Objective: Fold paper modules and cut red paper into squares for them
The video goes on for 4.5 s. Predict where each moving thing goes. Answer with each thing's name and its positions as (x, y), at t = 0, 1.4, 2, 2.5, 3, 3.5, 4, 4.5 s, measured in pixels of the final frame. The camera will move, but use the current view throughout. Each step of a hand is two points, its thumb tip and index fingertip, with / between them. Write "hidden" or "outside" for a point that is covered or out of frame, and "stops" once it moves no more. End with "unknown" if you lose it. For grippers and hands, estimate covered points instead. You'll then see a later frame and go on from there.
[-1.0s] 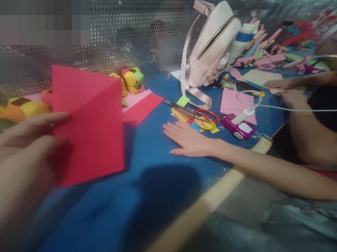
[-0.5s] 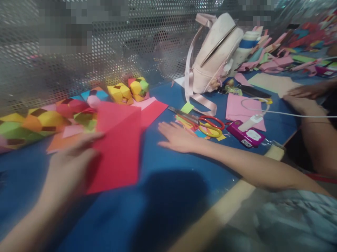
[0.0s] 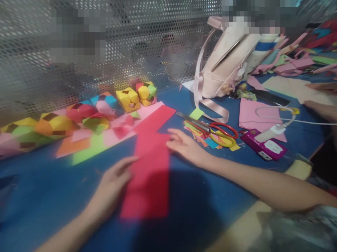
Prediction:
red paper sheet: hidden (166, 171) (155, 151) (153, 158) (156, 153) (156, 156) stops
right hand: (166, 143)/(164, 131) (166, 159)/(172, 161) (177, 141)/(175, 134) (175, 142)/(169, 136) (164, 201)/(153, 167) (173, 211)/(163, 168) (177, 213)/(174, 168) (182, 195)/(185, 165)

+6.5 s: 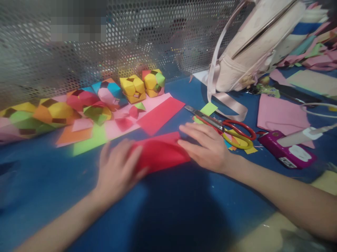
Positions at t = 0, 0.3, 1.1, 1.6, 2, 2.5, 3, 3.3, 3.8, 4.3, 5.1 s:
red paper sheet: (159, 153) (154, 154) (158, 162) (156, 160) (163, 160) (159, 157) (160, 154) (160, 158) stops
red and black utility knife: (205, 118) (205, 118) (205, 118) (207, 137) (215, 165) (215, 169) (216, 156) (218, 158) (218, 161) (217, 162) (216, 170)
left hand: (144, 162)/(142, 148) (137, 168)/(139, 154) (135, 185)/(142, 180) (134, 178)/(141, 173) (138, 158)/(146, 150) (161, 177)/(173, 169) (170, 172)/(175, 160) (169, 166)/(175, 160) stops
right hand: (185, 147)/(178, 145) (188, 170)/(179, 166) (202, 121)/(206, 119) (217, 139)/(211, 135) (223, 169)/(216, 166) (227, 177)/(219, 171) (224, 161)/(217, 156) (226, 162)/(219, 157) (227, 167)/(219, 161) (227, 170)/(221, 165) (230, 181)/(220, 173)

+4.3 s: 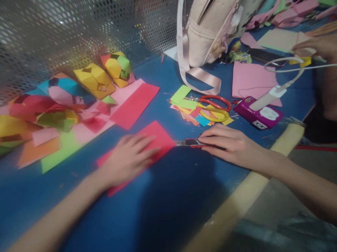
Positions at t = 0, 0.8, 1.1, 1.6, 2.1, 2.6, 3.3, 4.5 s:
red and black utility knife: (194, 143) (193, 151) (190, 155) (186, 160) (181, 163) (178, 166) (173, 171) (164, 177)
right hand: (205, 148)/(199, 144) (208, 157)/(198, 152) (207, 163)/(197, 157) (204, 168)/(193, 162) (202, 171)/(192, 165) (200, 173)/(188, 169) (195, 177)/(185, 172) (187, 183)/(177, 179)

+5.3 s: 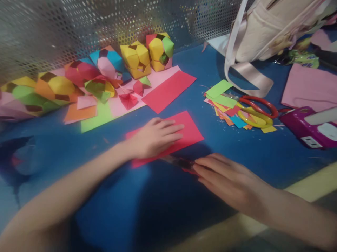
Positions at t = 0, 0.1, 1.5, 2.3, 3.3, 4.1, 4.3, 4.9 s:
red paper sheet: (166, 139) (167, 139) (167, 139) (167, 139) (166, 137) (167, 143) (168, 142) (174, 158)
red and black utility knife: (185, 165) (185, 165) (167, 171) (159, 174) (224, 94) stops
left hand: (172, 144)/(180, 139) (172, 144)/(180, 139) (174, 144)/(182, 140) (174, 145)/(182, 140) (171, 142)/(176, 138) (159, 131)/(161, 121) stops
right hand: (202, 175)/(194, 173) (201, 175)/(192, 173) (184, 180)/(178, 180) (176, 182)/(168, 179) (227, 98)/(223, 97) (187, 129)/(183, 122) (189, 127)/(191, 129) (185, 118)/(180, 112)

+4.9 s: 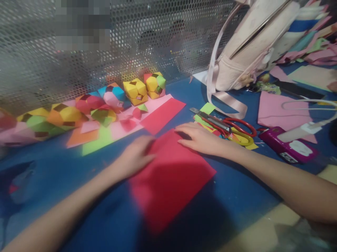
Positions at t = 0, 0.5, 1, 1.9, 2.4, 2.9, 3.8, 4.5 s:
red paper sheet: (170, 178) (174, 193) (174, 193) (170, 149) (173, 144) (188, 162) (194, 169) (190, 165)
red paper half sheet: hidden (158, 154) (156, 136) (156, 118) (156, 125) stops
left hand: (155, 153)/(157, 141) (147, 147)/(153, 135) (135, 133)/(138, 125) (132, 129)/(135, 122) (142, 133)/(140, 124) (157, 149)/(156, 136) (160, 154)/(162, 138) (153, 140)/(155, 139)
right hand: (179, 139)/(174, 133) (180, 131)/(176, 121) (185, 118)/(184, 117) (184, 134)/(175, 131) (185, 129)/(179, 127) (171, 147)/(165, 141) (175, 151)/(177, 153) (171, 137)/(172, 141)

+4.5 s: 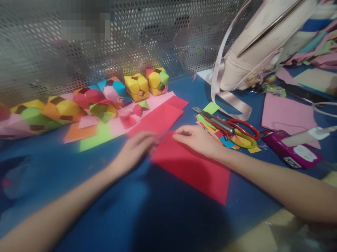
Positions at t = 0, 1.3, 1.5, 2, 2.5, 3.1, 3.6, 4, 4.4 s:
red paper sheet: (192, 167) (194, 186) (193, 185) (194, 185) (194, 184) (194, 184) (192, 183) stops
left hand: (154, 139)/(156, 138) (154, 155)/(155, 158) (154, 155)/(154, 158) (155, 154)/(155, 158) (155, 155)/(154, 159) (156, 154)/(155, 158) (156, 153)/(153, 158) (154, 152)/(152, 158) (155, 157)/(158, 160)
right hand: (173, 137)/(174, 141) (176, 170)/(173, 168) (176, 172)/(173, 174) (177, 172)/(174, 176) (178, 173)/(176, 176) (178, 175)/(175, 177) (182, 178)/(175, 176) (180, 183)/(175, 177) (177, 190)/(174, 174)

